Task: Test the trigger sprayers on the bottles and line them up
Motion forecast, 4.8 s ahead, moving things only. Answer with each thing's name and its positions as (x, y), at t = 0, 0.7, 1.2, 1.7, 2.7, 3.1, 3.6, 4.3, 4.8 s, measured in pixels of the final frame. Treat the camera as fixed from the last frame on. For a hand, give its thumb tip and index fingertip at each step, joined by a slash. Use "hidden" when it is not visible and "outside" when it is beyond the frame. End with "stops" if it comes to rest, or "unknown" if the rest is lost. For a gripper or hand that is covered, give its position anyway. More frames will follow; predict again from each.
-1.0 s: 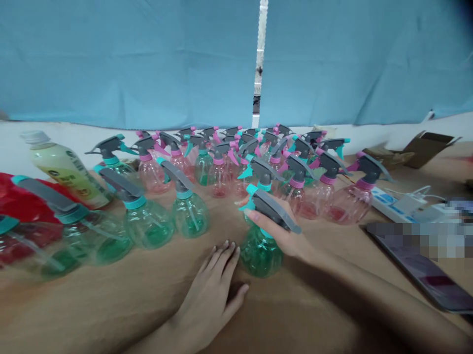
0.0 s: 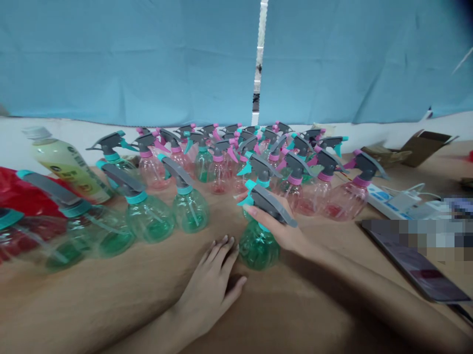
right hand: (247, 209)/(241, 203) (247, 210)/(241, 203) (247, 209)/(255, 214) (247, 206)/(253, 213) (248, 210)/(248, 209) (249, 211)/(246, 207) (249, 211)/(249, 210) (248, 207)/(258, 215) (250, 209)/(250, 211)

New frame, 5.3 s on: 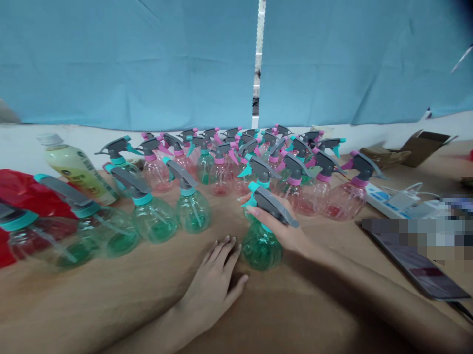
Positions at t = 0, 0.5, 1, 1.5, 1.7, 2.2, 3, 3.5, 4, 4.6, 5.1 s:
green spray bottle with grey and teal trigger: (262, 234) (263, 234) (263, 234) (263, 234) (263, 234) (264, 233) (255, 228) stops
left hand: (245, 276)/(242, 248) (245, 276)/(242, 248) (244, 276)/(242, 248) (244, 275)/(242, 248) (245, 275)/(243, 248) (245, 274)/(242, 247) (241, 268)/(238, 246) (239, 268)/(236, 248) (227, 260)/(227, 248) stops
right hand: (250, 210)/(245, 206) (251, 209)/(245, 205) (251, 210)/(247, 207) (249, 208)/(258, 214) (249, 208)/(262, 214) (249, 211)/(247, 207) (238, 206)/(237, 200) (238, 205)/(237, 202) (235, 200)/(246, 209) (234, 204)/(236, 203) (237, 229)/(246, 216)

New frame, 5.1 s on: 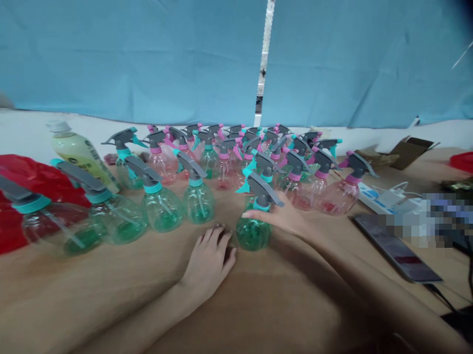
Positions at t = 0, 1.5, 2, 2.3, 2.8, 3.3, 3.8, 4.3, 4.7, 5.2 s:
green spray bottle with grey and teal trigger: (256, 216) (229, 189) stops
green spray bottle with grey and teal trigger: (266, 180) (266, 180) (266, 180) (266, 180) (266, 180) (265, 184) (264, 190) (293, 226) (294, 225) (282, 223)
left hand: (231, 248)/(231, 236) outside/(367, 342) unknown
right hand: (244, 216)/(252, 205) (226, 191)/(238, 173) (236, 181)/(245, 180) (242, 180)/(250, 180) (278, 186)/(279, 188) (259, 180)/(267, 171) (255, 187)/(266, 182) (283, 232)/(289, 210) (280, 214)/(282, 202) (276, 206)/(268, 194)

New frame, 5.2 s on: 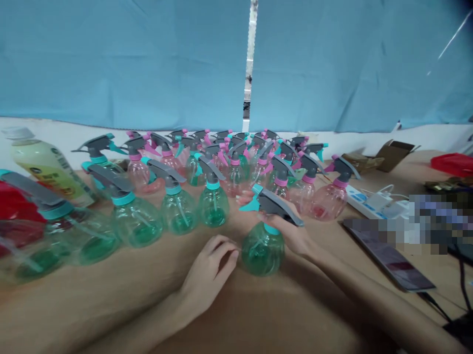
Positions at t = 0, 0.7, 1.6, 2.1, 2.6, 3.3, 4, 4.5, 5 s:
green spray bottle with grey and teal trigger: (265, 236) (255, 229) (259, 225) stops
left hand: (235, 252)/(241, 256) (234, 264)/(234, 241) stops
right hand: (260, 217)/(251, 203) (244, 214)/(236, 205) (245, 209)/(238, 200) (245, 210)/(239, 198) (245, 210)/(238, 199) (245, 211)/(240, 198) (243, 207)/(248, 209) (247, 208)/(245, 204) (246, 209)/(243, 203)

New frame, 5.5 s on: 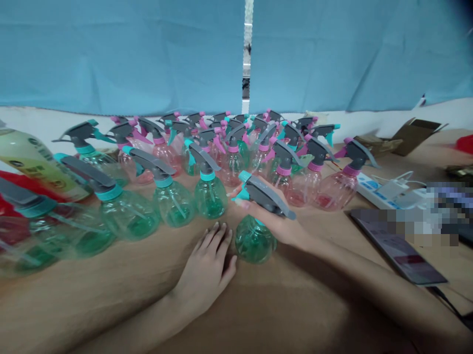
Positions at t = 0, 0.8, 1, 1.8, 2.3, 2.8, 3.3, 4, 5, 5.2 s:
right hand: (240, 205)/(237, 196) (240, 204)/(237, 196) (240, 205)/(239, 199) (240, 204)/(237, 196) (240, 206)/(235, 195) (240, 211)/(232, 186) (240, 208)/(232, 194) (241, 204)/(242, 208) (241, 211)/(234, 197) (242, 212)/(235, 197)

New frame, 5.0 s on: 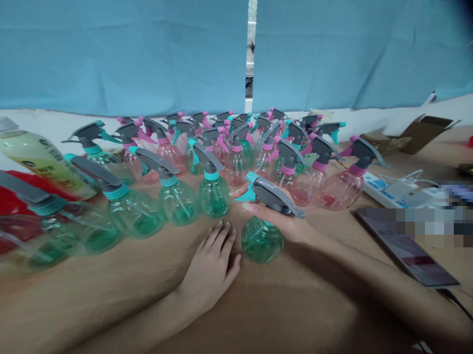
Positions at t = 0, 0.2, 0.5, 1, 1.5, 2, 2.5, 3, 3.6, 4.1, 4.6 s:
green spray bottle with grey and teal trigger: (264, 226) (264, 226) (264, 226) (264, 226) (266, 226) (265, 227) (263, 227) (263, 222) (250, 191) (249, 184) (249, 184)
right hand: (245, 210)/(238, 196) (247, 210)/(240, 196) (246, 211)/(241, 197) (246, 209)/(241, 197) (247, 204)/(253, 209) (247, 207)/(238, 196) (243, 222)/(250, 213) (253, 240)/(260, 208) (239, 198)/(249, 174) (268, 194)/(275, 165) (298, 216)/(286, 187)

